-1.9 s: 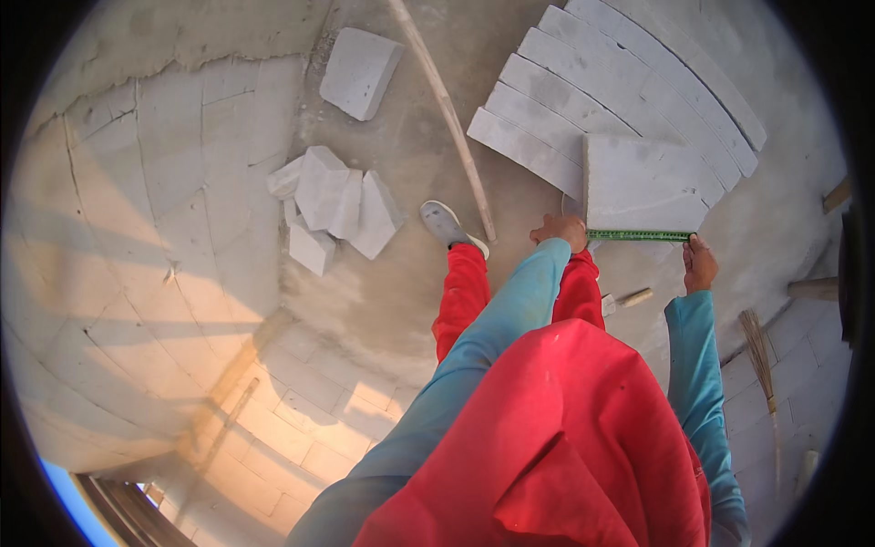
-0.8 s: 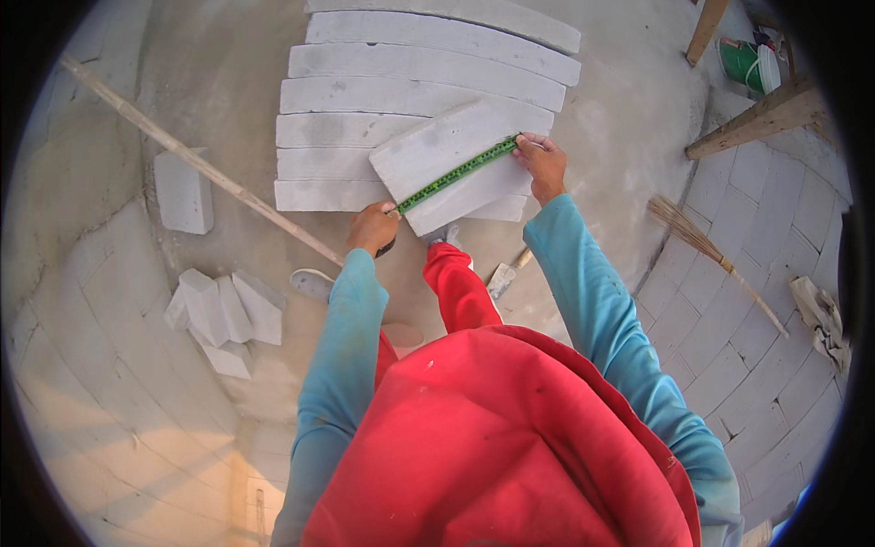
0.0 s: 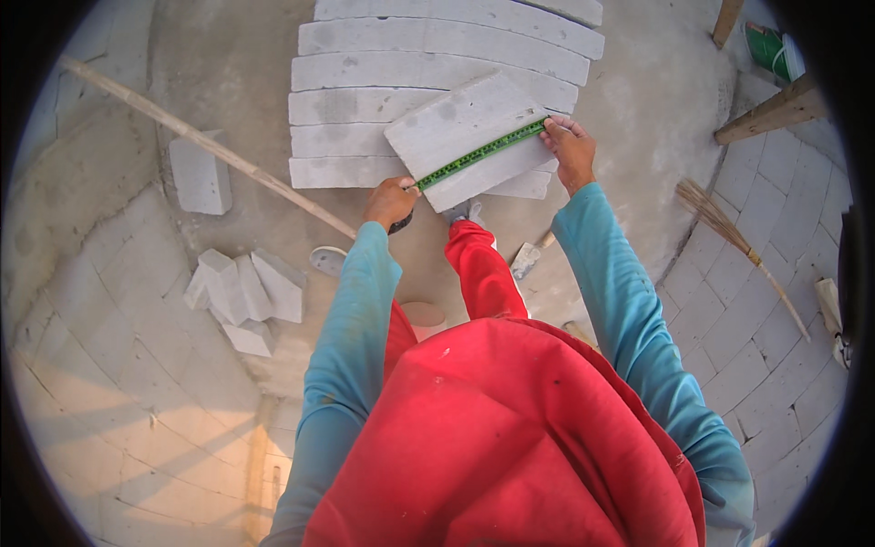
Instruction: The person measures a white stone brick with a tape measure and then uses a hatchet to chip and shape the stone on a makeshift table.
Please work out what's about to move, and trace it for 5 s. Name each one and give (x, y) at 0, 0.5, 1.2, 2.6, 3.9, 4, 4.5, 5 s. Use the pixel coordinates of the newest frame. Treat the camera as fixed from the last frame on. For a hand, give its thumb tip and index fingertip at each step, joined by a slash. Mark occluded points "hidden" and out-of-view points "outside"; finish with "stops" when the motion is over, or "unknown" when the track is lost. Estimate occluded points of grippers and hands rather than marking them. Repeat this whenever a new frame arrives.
black tape measure with green blade: (403, 215) (405, 216) (407, 217) (448, 297) (409, 229) (410, 227) (314, 373) (328, 431)
white stone brick with broken end: (472, 139) (472, 139) (472, 139) (472, 139) (470, 129) (469, 126) (425, 168) (509, 322)
left hand: (415, 189)/(414, 186) (416, 190)/(410, 189) (420, 191)/(412, 185) (469, 290)/(460, 264) (406, 217)/(401, 176) (409, 219)/(404, 175) (316, 369)/(297, 332) (329, 430)/(319, 408)
right hand: (547, 121)/(550, 119) (547, 121)/(550, 121) (554, 122)/(556, 119) (545, 216)/(542, 220) (558, 110)/(568, 107) (561, 115)/(570, 112) (458, 170)/(522, 132) (536, 362)/(595, 322)

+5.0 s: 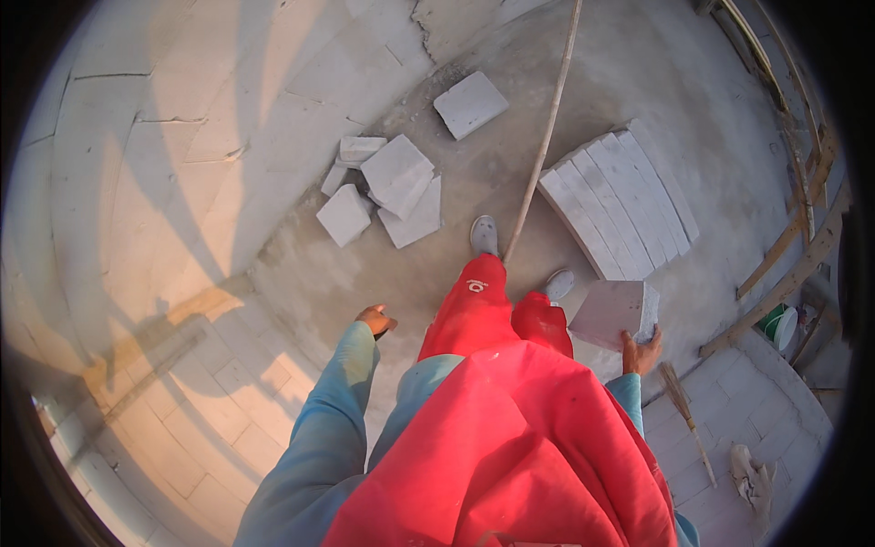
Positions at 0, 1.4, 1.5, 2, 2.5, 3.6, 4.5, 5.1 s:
black tape measure with green blade: (379, 330) (382, 282) (384, 259) hidden hidden hidden (701, 354) (779, 312)
white stone brick with broken end: (615, 315) (578, 381) (569, 390) (522, 407) (553, 417) (699, 434) (807, 358) (818, 332)
left hand: (393, 326)/(385, 307) (404, 279)/(401, 258) (402, 260)/(399, 239) (449, 240)/(451, 222) (484, 251)/(483, 235) (646, 322)/(640, 303) (709, 356)/(698, 343) (781, 313)/(777, 299)
right hand: (626, 334)/(658, 325) (565, 398)/(593, 404) (550, 405)/(577, 414) (500, 413)/(521, 425) (539, 421)/(553, 436) (698, 444)/(705, 455) (809, 371)/(817, 373) (821, 342)/(826, 343)

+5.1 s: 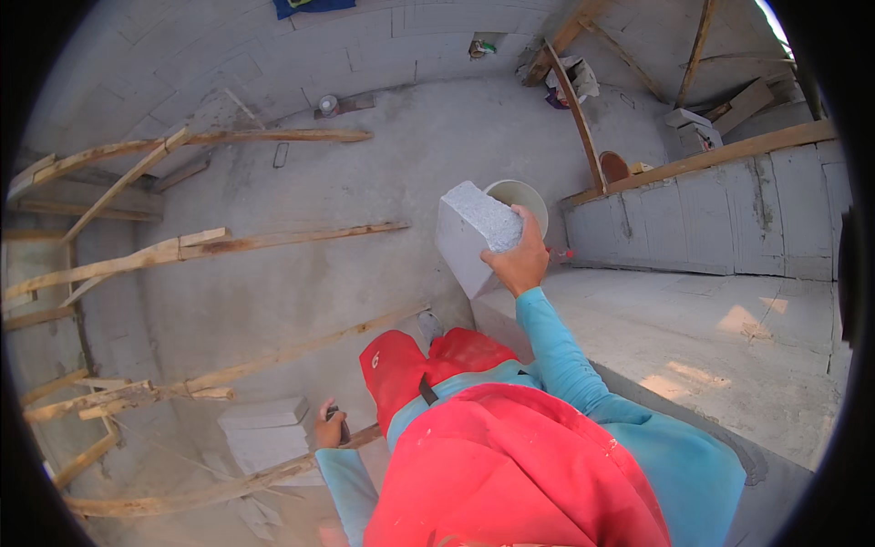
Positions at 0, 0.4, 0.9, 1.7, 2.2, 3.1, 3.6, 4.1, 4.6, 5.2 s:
black tape measure with green blade: (338, 424) hidden hidden hidden (474, 40) (595, 56) (642, 70) (625, 54) (624, 76) (652, 101)
white stone brick with broken end: (477, 235) (509, 210) (515, 218) (549, 190) (585, 181) (658, 227) (638, 236) (607, 237) (650, 194) (650, 194)
left hand: (343, 417)/(334, 403) (359, 337)/(361, 326) (333, 116)/(340, 113) (340, 90)/(345, 91) (478, 46)/(480, 47) (572, 60)/(572, 65) (641, 71)/(639, 75) (624, 54)/(622, 60) (624, 79)/(623, 81) (654, 101)/(652, 104)
right hand: (489, 251)/(514, 209) (545, 197)/(578, 173) (538, 152)/(573, 153) (586, 105)/(619, 117) (634, 111)/(659, 123) (699, 188)/(713, 209) (662, 216)/(670, 240) (618, 229)/(615, 252) (653, 228)/(647, 230) (683, 123)/(683, 125)

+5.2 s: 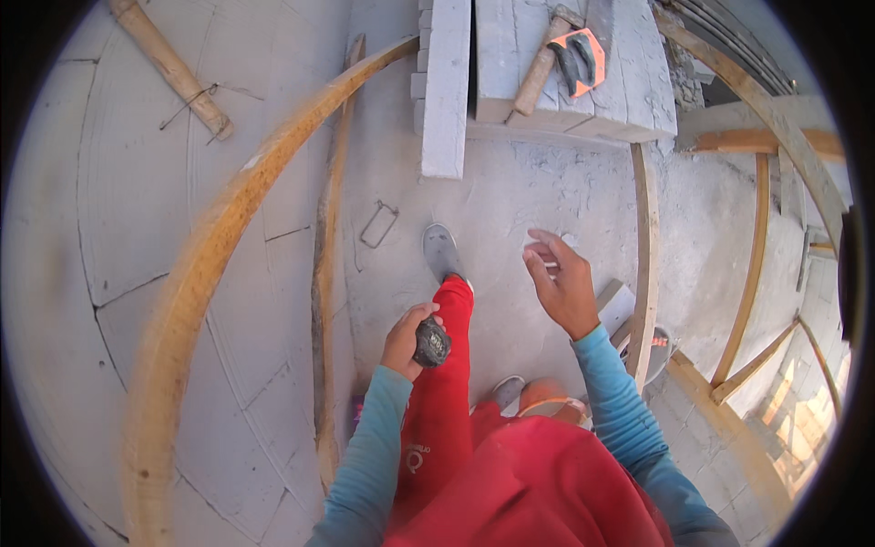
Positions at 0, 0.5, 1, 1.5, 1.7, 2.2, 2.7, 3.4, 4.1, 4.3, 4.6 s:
black tape measure with green blade: (431, 342) (468, 234) (472, 226) (468, 227) (462, 236) (457, 277) (477, 301) (514, 430) (474, 435) (485, 440) (492, 429)
white stone brick with broken end: (615, 306) (615, 306) (615, 306) (615, 306) (615, 306) (615, 306) (615, 306) (615, 306) (605, 447) (609, 450) (642, 473)
left hand: (424, 309)/(435, 307) (427, 199)/(470, 206) (424, 203)/(464, 193) (428, 199)/(464, 195) (428, 206)/(460, 211) (480, 249)/(478, 254) (501, 295)/(498, 282) (532, 422)/(525, 404) (487, 434)/(485, 414) (499, 440)/(496, 420) (507, 431)/(507, 408)
right hand: (531, 255)/(534, 234) outside outside outside outside (580, 240)/(575, 231) (563, 403)/(563, 398) (630, 489)/(633, 489) (607, 472)/(623, 470) (605, 473)/(624, 471) (633, 504)/(662, 495)

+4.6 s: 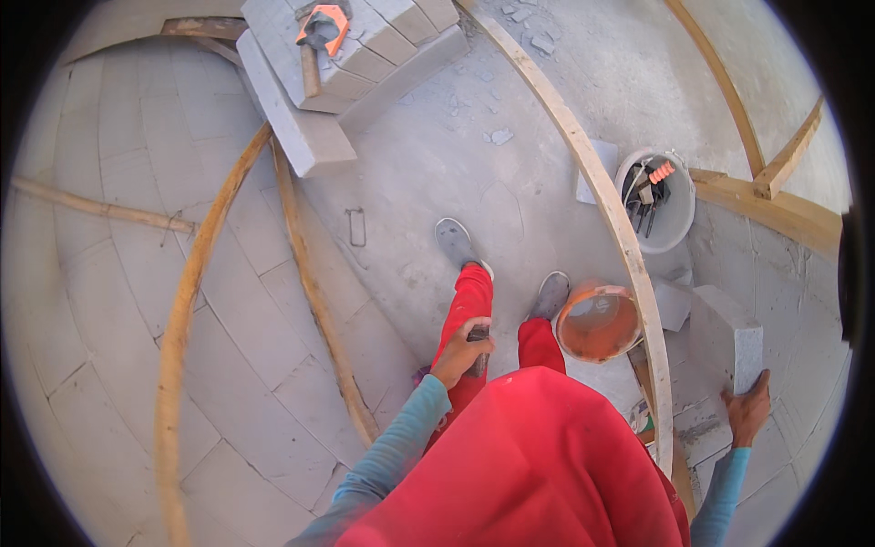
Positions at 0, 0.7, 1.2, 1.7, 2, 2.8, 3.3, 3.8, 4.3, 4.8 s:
black tape measure with green blade: (477, 349) (344, 236) (302, 157) (299, 141) (279, 109) (304, 162) (315, 156) (317, 153) (312, 162) (324, 150)
white stone brick with broken end: (719, 347) (369, 154) (271, 95) (263, 94) (247, 99) stops
left hand: (492, 346)/(491, 322) (341, 234)/(350, 202) (277, 137)/(305, 156) (290, 119)/(298, 139) (277, 96)/(275, 119) (301, 141)/(315, 147) (309, 138)/(321, 138) (314, 137)/(325, 140) (317, 142)/(329, 142) (330, 133)/(344, 129)
right hand: (731, 396)/(767, 371) (374, 162)/(394, 74) (251, 62)/(260, 55) (258, 54)/(256, 47) (266, 112)/(280, 116) (276, 36)/(281, 33) (274, 34)/(279, 34) (272, 35)/(277, 36) (267, 44)/(273, 43) (281, 36)/(289, 34)

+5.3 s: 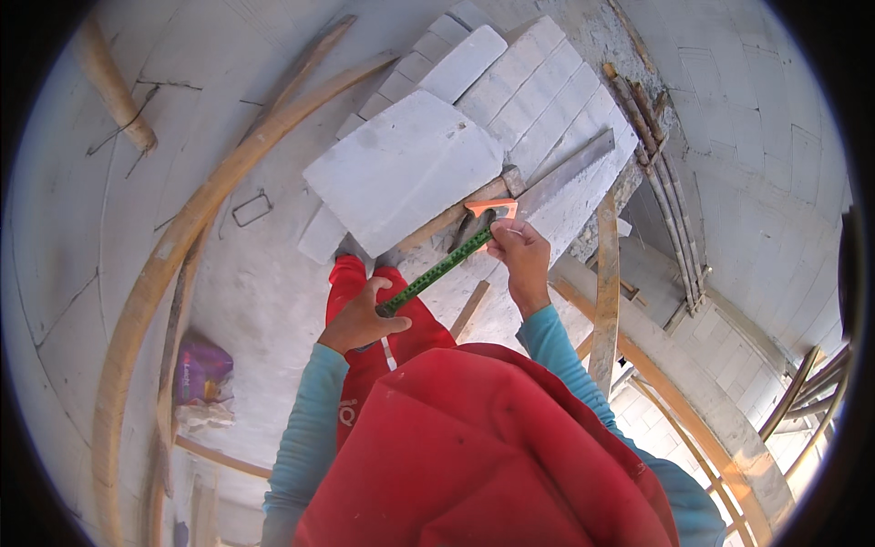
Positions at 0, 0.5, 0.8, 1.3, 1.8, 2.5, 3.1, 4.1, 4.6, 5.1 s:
black tape measure with green blade: (373, 324) (493, 142) (549, 112) (544, 126) stops
white stone brick with broken end: (403, 171) (403, 171) (403, 171) (403, 171) (408, 154) (452, 139) (460, 141) (459, 146) (456, 143) (452, 165)
hatchet with wooden handle: (462, 212) (462, 212) (462, 212) (461, 204) (482, 204) (609, 274) (549, 242) (471, 244) (471, 242) (509, 222)
hand saw with orange handle: (530, 196) (530, 196) (538, 204) (560, 222) stops
left hand: (407, 322)/(386, 287) (504, 155)/(499, 103) (550, 128)/(567, 101) (358, 137)/(311, 106) (340, 141)/(311, 129) (376, 126)/(351, 61) (380, 123)/(358, 60) (386, 115)/(367, 55) (382, 115)/(359, 55) (371, 179)/(344, 102)
right hand: (496, 226)/(493, 225) (473, 260)/(478, 256) (450, 238)/(470, 231) (424, 229)/(441, 229) (442, 233)/(459, 239) (531, 301)/(558, 302) (500, 288)/(522, 286) (457, 299)/(472, 291) (447, 307)/(465, 297) (482, 284)/(500, 276)

